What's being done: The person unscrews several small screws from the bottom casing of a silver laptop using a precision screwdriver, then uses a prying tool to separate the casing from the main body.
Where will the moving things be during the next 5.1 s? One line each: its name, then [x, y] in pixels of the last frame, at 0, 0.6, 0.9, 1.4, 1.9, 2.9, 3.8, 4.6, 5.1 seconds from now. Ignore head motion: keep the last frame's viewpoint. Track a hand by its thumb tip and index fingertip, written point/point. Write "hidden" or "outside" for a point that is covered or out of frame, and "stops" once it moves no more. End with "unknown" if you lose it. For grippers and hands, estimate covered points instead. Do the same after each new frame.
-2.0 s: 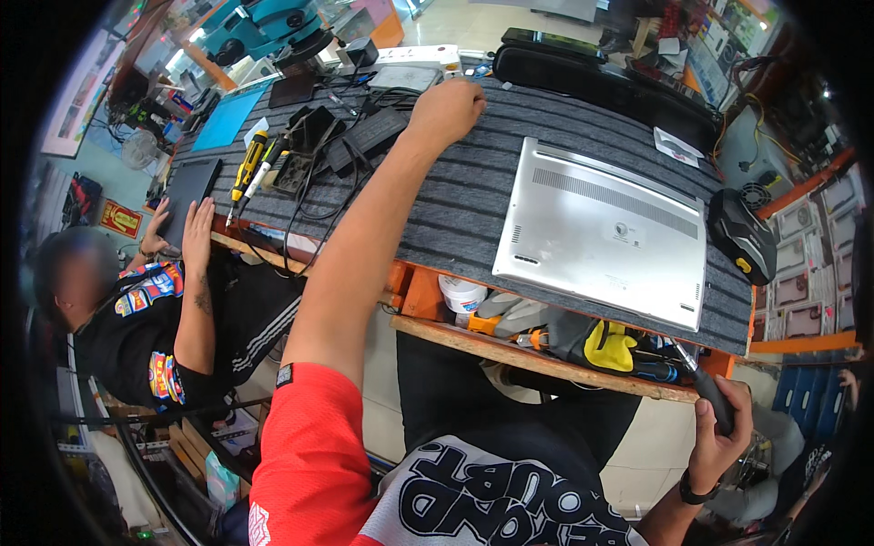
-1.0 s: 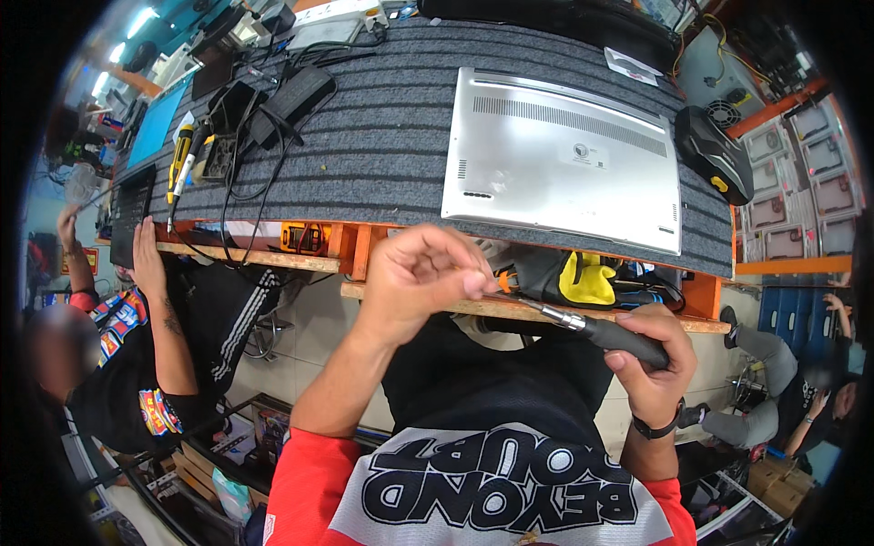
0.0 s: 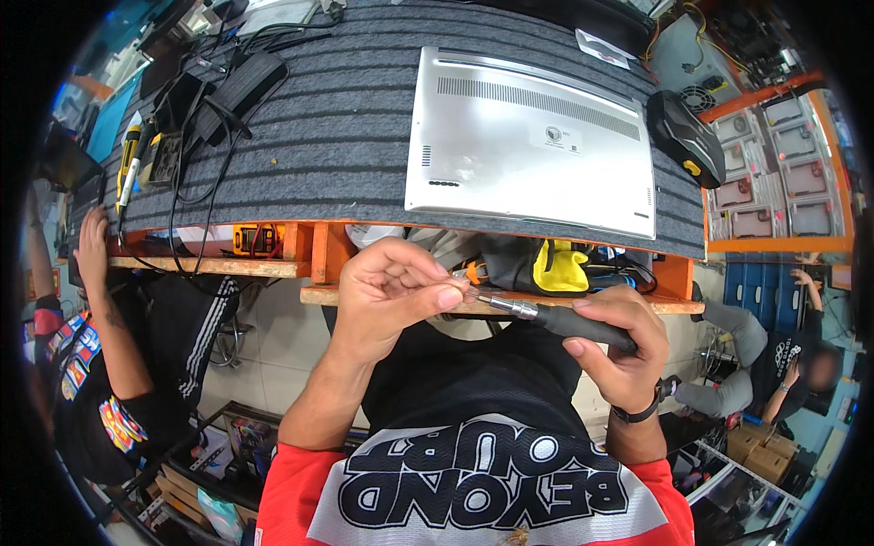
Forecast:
black-handled precision screwdriver: [557, 319] [551, 319] [550, 319] [559, 309] [561, 310] [600, 268] [581, 249] [571, 240] [570, 240]
left hand: [449, 295]/[429, 274] [448, 302]/[430, 279] [436, 307]/[413, 284] [455, 299]/[434, 281] [465, 311]/[461, 267] [443, 221]/[446, 183] [431, 216]/[441, 178] stops
right hand: [563, 342]/[578, 307] [554, 344]/[571, 308] [550, 345]/[569, 306] [560, 337]/[573, 297] [567, 330]/[569, 296] [604, 291]/[615, 259] [596, 277]/[591, 237] [590, 269]/[585, 228] [589, 264]/[583, 225]

